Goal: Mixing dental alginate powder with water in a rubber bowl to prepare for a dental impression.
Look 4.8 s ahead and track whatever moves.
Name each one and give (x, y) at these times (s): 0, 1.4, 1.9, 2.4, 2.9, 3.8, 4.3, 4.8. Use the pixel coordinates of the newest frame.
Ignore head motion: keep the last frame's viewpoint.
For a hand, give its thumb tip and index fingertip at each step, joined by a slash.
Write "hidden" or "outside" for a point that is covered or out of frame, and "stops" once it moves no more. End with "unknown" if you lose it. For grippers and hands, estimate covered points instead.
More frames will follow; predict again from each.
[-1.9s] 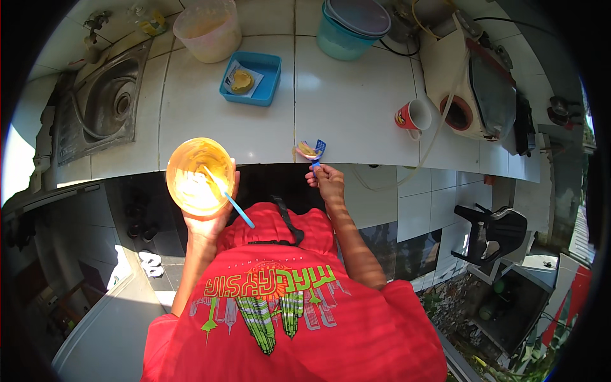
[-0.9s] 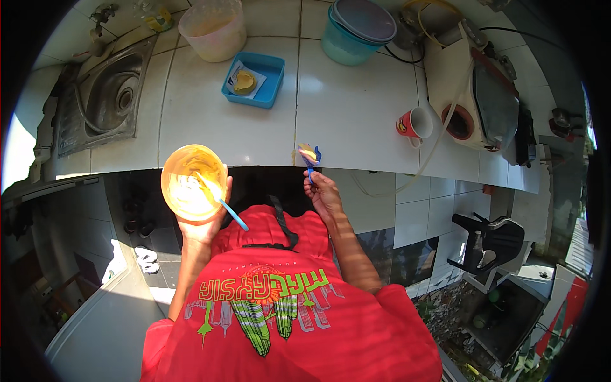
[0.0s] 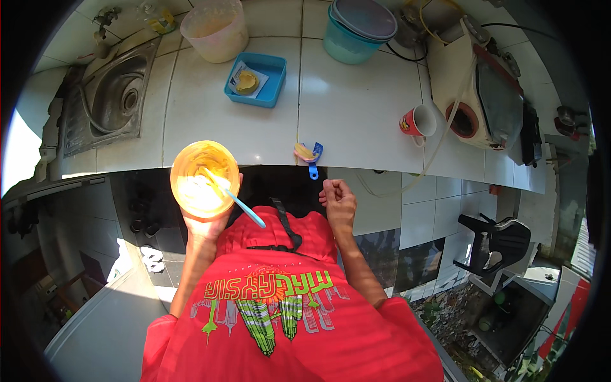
orange rubber mixing bowl: (204, 180) (238, 159) (204, 150) (249, 148) (269, 178) (248, 223) (251, 218) (257, 183)
light blue mixing spatula: (235, 199) (251, 184) (237, 180) (307, 179) (335, 184) (320, 153) (320, 153) (300, 198)
left hand: (186, 175)/(208, 160) (202, 151)/(223, 143) (172, 153)/(191, 140) (204, 139)/(225, 127) (239, 183)/(248, 164) (223, 239)/(228, 219) (229, 232)/(234, 211) (239, 194)/(246, 173)
right hand: (325, 179)/(324, 184) (271, 199)/(264, 185) (257, 204)/(251, 179) (328, 191)/(320, 170) (351, 191)/(339, 189) (339, 163)/(330, 153) (336, 161)/(327, 150) (327, 205)/(311, 195)

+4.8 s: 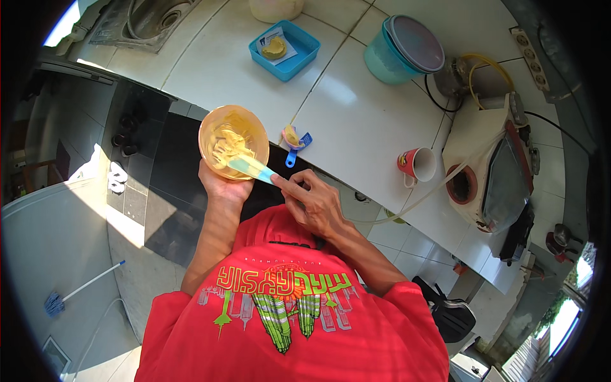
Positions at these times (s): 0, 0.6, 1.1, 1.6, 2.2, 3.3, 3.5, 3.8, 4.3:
orange rubber mixing bowl: (233, 142) (209, 155) (209, 161) (209, 166) (208, 168) hidden hidden hidden (208, 173)
light blue mixing spatula: (264, 174) (318, 148) (317, 151) (317, 150) (318, 151) (316, 141) (315, 142) (317, 148) (319, 148)
left hand: (211, 144)/(229, 128) (187, 159)/(205, 143) unknown
right hand: (287, 195)/(275, 176) (337, 165)/(328, 151) (341, 169)/(327, 156) (340, 167)/(327, 153) (344, 166)/(330, 154) (342, 155)/(327, 143) (338, 154)/(322, 143) (344, 163)/(328, 151) (345, 165)/(329, 153)

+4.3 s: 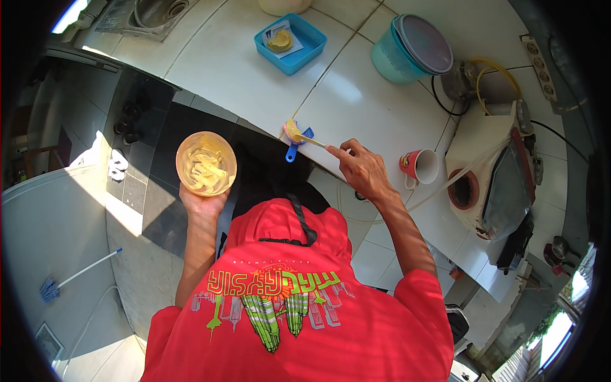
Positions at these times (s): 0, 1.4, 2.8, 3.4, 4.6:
orange rubber mixing bowl: (206, 164) hidden hidden (209, 166) (243, 147)
light blue mixing spatula: (320, 144) (333, 130) (319, 123) (325, 101) (268, 181)
right hand: (346, 162)/(330, 150) (361, 129)/(353, 125) (341, 124)/(333, 118) (344, 111)/(337, 96) (286, 188)/(271, 176)

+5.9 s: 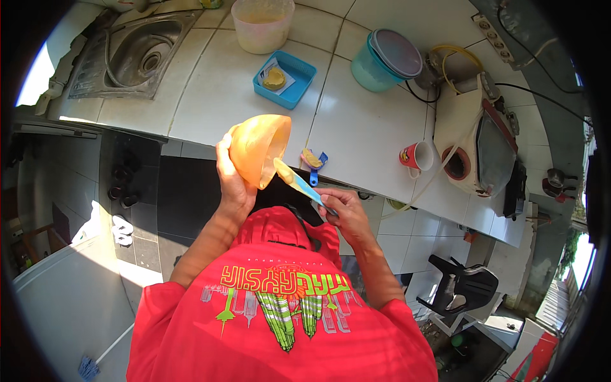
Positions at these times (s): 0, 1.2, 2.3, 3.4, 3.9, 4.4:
orange rubber mixing bowl: (260, 150) (195, 184) (247, 151) (219, 171) (212, 175) (206, 183)
light blue mixing spatula: (305, 187) (320, 160) (288, 177) (341, 175) (335, 174) (335, 164)
left hand: (222, 135)/(243, 124) (166, 184)/(178, 172) (203, 138)/(227, 126) (185, 167)/(202, 153) (180, 173)/(195, 159) (176, 184)/(189, 171)
right hand: (321, 198)/(310, 191) (333, 176)/(329, 164) (309, 185)/(300, 174) (353, 188)/(353, 179) (348, 187)/(347, 179) (350, 175)/(347, 166)

